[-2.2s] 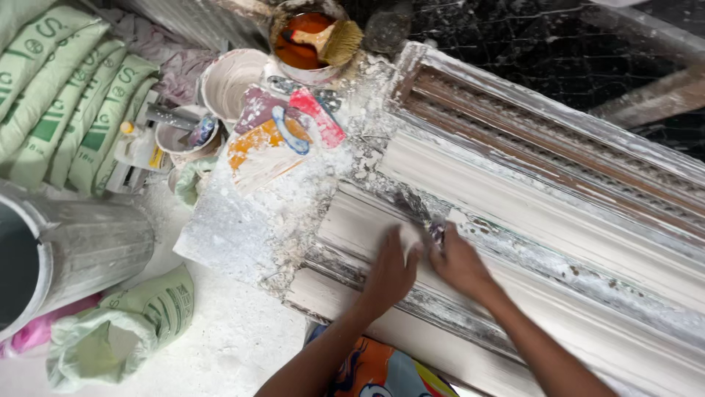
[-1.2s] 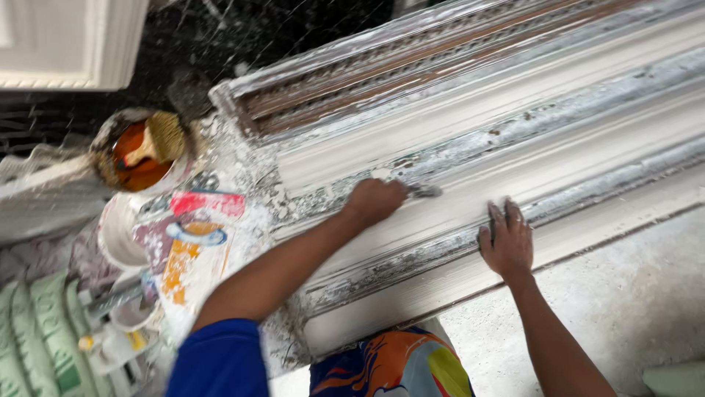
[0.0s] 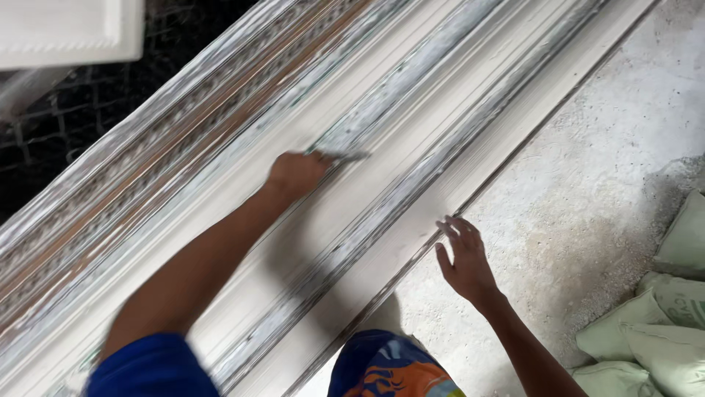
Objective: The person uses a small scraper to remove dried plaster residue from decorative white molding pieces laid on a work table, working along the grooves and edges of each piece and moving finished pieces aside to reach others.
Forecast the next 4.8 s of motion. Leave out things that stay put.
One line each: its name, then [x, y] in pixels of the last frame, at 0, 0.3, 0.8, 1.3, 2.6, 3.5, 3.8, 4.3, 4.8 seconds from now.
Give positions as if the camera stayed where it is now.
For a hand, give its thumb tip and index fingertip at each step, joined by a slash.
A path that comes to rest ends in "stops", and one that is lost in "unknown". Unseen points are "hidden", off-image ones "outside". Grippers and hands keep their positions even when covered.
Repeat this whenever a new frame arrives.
small metal scraper: [339, 157] [397, 116] [493, 38] [491, 25] outside outside outside outside outside
left hand: [315, 170]/[328, 161] [368, 133]/[376, 123] [464, 57]/[470, 49] [478, 21]/[476, 20] outside outside outside outside outside
right hand: [438, 246]/[441, 223] [474, 196]/[472, 178] [535, 89]/[530, 74] outside outside outside outside outside outside

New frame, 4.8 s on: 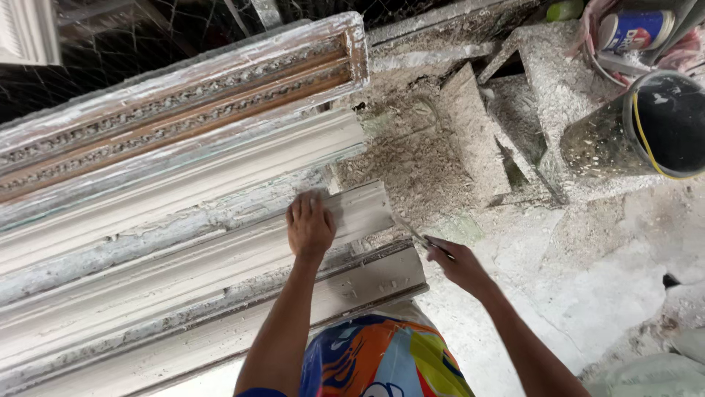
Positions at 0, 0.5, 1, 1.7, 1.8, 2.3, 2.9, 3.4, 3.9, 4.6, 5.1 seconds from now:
small metal scraper: [419, 237] [424, 243] [434, 248] [429, 237] [409, 225] [406, 206] [408, 208] [408, 207] [375, 208] outside outside
left hand: [324, 207]/[317, 190] [322, 211]/[317, 196] [322, 213]/[316, 196] [321, 213]/[315, 197] [321, 214]/[316, 198] [322, 216]/[317, 200] [323, 216]/[317, 201] [326, 215]/[319, 199] [343, 235]/[344, 223] outside outside
right hand: [431, 248]/[426, 244] [432, 251]/[431, 246] [434, 253]/[431, 242] [423, 238]/[417, 227] [422, 232]/[418, 223] [414, 217]/[412, 210] [416, 216]/[409, 229] [411, 228]/[415, 232] [368, 237]/[377, 224] outside outside

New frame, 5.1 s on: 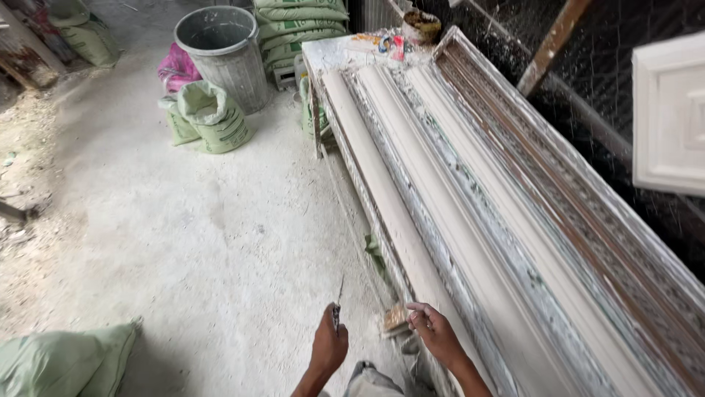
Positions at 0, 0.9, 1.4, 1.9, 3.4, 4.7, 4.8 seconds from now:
small metal scraper: [337, 307] [385, 138] [380, 133] [375, 130] [354, 90] [394, 169] [402, 185]
left hand: [342, 320]/[331, 297] [395, 157]/[383, 142] [383, 145]/[374, 132] [384, 148]/[372, 136] [354, 102]/[351, 101] [376, 158]/[380, 166] [383, 175]/[388, 184]
right hand: [410, 311]/[405, 303] [416, 183]/[425, 176] [414, 190]/[424, 181] [413, 191]/[423, 183] [410, 184]/[419, 176] [398, 233]/[420, 252] [399, 232]/[421, 252]

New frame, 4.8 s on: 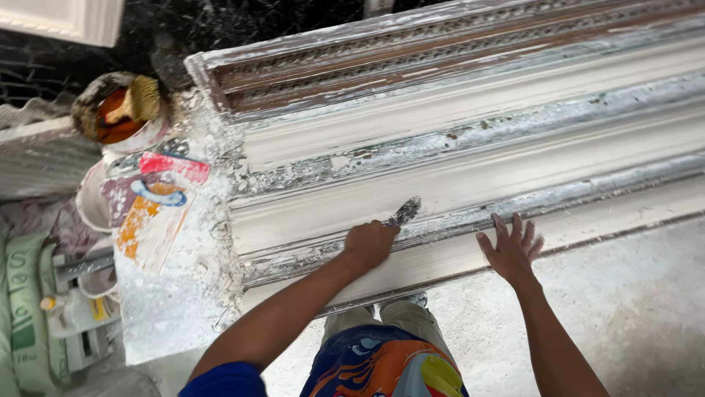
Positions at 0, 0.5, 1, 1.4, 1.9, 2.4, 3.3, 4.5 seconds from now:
small metal scraper: [402, 216] [421, 213] [368, 226] [570, 170] [546, 175] [700, 142] [704, 137] outside
left hand: [384, 239]/[393, 232] [402, 239]/[408, 233] [358, 253]/[361, 239] [553, 191]/[548, 190] [532, 194]/[532, 184] [680, 158]/[674, 156] [698, 152]/[688, 150] outside
right hand: [475, 234]/[493, 211] [472, 235]/[490, 212] [464, 244]/[484, 221] [453, 262]/[471, 229] [608, 202]/[642, 185] [704, 194]/[689, 187] outside outside

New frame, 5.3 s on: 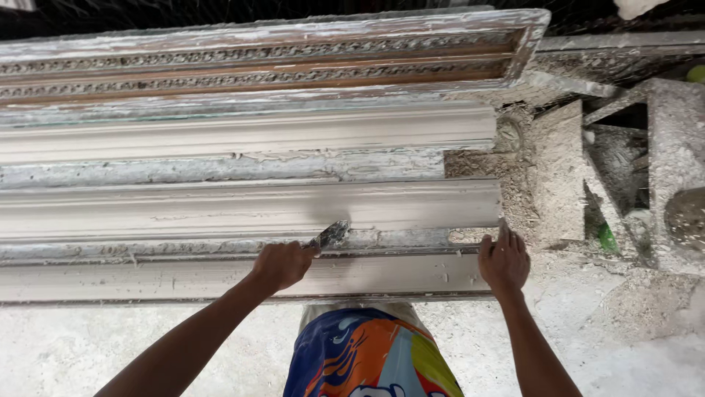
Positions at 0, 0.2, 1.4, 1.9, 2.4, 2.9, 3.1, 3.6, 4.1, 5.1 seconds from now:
small metal scraper: [328, 237] [355, 239] [374, 236] [384, 235] [382, 237] [443, 236] [439, 238] [483, 237] [326, 240] outside
left hand: [327, 261]/[335, 251] [331, 259]/[342, 250] [353, 257]/[362, 250] [377, 259]/[384, 252] [365, 256]/[372, 248] [423, 257]/[423, 255] [430, 264]/[432, 259] [469, 257]/[468, 254] [318, 272]/[311, 246] outside
right hand: [487, 237]/[504, 220] [485, 235]/[503, 219] [489, 234]/[503, 218] [491, 236]/[505, 220] [490, 235]/[504, 219] [490, 236]/[505, 223] [492, 236]/[505, 223] [496, 239]/[510, 225] [491, 229]/[509, 211] [34, 272]/[46, 274]

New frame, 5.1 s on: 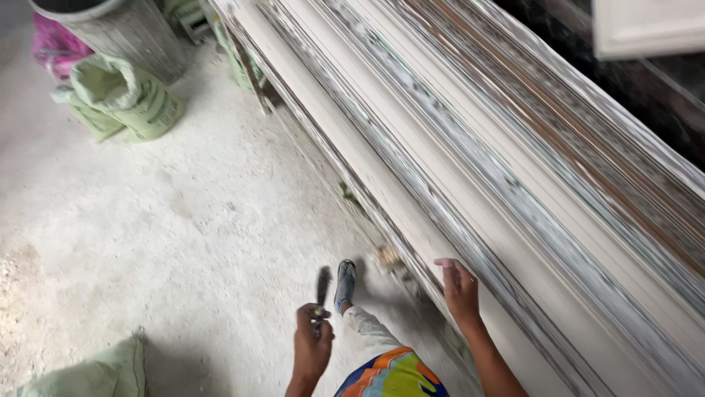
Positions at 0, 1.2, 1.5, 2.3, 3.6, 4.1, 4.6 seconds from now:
small metal scraper: [321, 298] [345, 28] [345, 33] [347, 35] [351, 33] [364, 39] [367, 7]
left hand: [325, 320]/[318, 305] [335, 35]/[337, 33] [332, 39]/[336, 36] [339, 43]/[340, 43] [336, 37]/[340, 38] [348, 41]/[354, 42] [364, 15]/[364, 13]
right hand: [446, 263]/[437, 264] [368, 48]/[383, 42] [364, 55]/[380, 46] [347, 9]/[347, 20] [363, 21]/[364, 25] [362, 31]/[362, 34] [351, 25]/[371, 22]

